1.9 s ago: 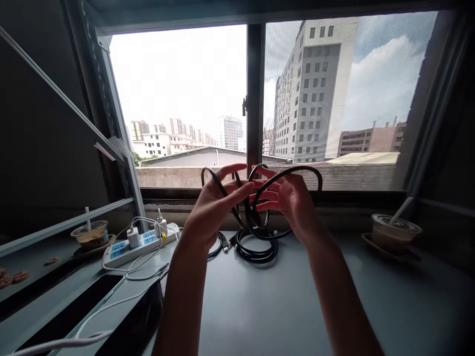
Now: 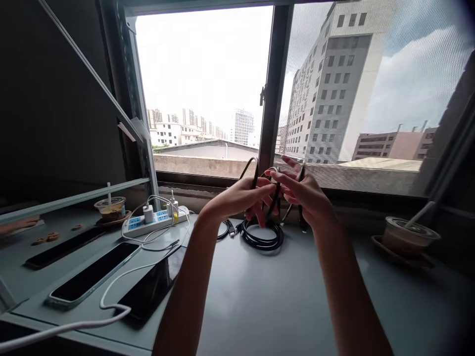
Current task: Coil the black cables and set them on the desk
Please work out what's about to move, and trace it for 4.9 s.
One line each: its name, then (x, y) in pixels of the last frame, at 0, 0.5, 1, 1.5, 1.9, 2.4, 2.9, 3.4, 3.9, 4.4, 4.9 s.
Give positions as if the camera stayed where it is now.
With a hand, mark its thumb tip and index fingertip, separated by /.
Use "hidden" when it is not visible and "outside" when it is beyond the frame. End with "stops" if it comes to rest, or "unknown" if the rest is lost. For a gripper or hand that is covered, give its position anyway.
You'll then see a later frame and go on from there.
thick black HDMI cable: (271, 193) (261, 185) (247, 172) (262, 167) (255, 188) (259, 175) (251, 205) (268, 197) (288, 200) (271, 166) (270, 154)
left hand: (281, 185)/(284, 193) (271, 171)/(267, 189) (260, 165)/(264, 169) (212, 139)/(220, 165) (238, 143)/(234, 176) (243, 150)/(249, 185) (254, 153)/(251, 198) unknown
right hand: (270, 173)/(281, 158) (256, 211)/(254, 198) (290, 158)/(275, 168) (349, 151)/(335, 148) (278, 168)/(264, 188) (297, 167)/(290, 159) (256, 175)/(258, 198) (258, 206)/(263, 202) (297, 189)/(281, 182) (292, 168)/(282, 160) (281, 170)/(283, 172)

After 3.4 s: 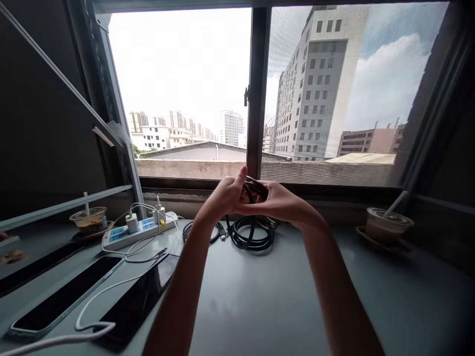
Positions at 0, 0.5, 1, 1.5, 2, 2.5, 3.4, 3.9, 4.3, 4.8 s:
thick black HDMI cable: (251, 198) (272, 200) (253, 166) (251, 155) (248, 179) (247, 183) (244, 190) (257, 202) (254, 220) (257, 228)
right hand: (241, 208)/(246, 203) (280, 188)/(264, 182) (274, 167)/(264, 160) (264, 170)/(266, 172) (251, 178)/(255, 197) (264, 192)/(269, 158) (248, 200)/(251, 184) (270, 196)/(271, 207) (263, 216)/(265, 210) (266, 223)/(265, 214)

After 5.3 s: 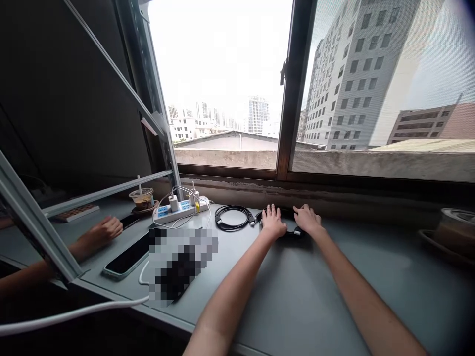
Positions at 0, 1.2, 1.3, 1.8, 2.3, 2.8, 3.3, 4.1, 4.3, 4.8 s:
right hand: (296, 214)/(293, 209) (346, 212)/(331, 211) (349, 212)/(332, 211) (305, 202)/(305, 204) (290, 215)/(296, 221) (287, 217)/(292, 217) unknown

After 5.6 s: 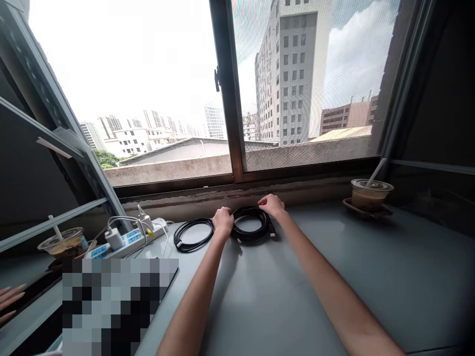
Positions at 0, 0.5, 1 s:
left hand: (231, 214)/(231, 211) (240, 220)/(242, 215) (226, 202)/(228, 201)

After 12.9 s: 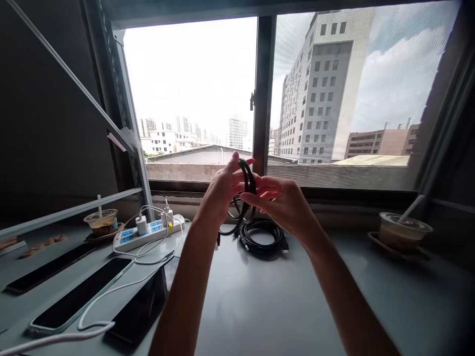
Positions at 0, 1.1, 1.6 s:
thinner black HDMI cable: (243, 193) (251, 184) (257, 197)
left hand: (243, 158)/(257, 161) (211, 151)/(213, 164) (223, 151)/(212, 180)

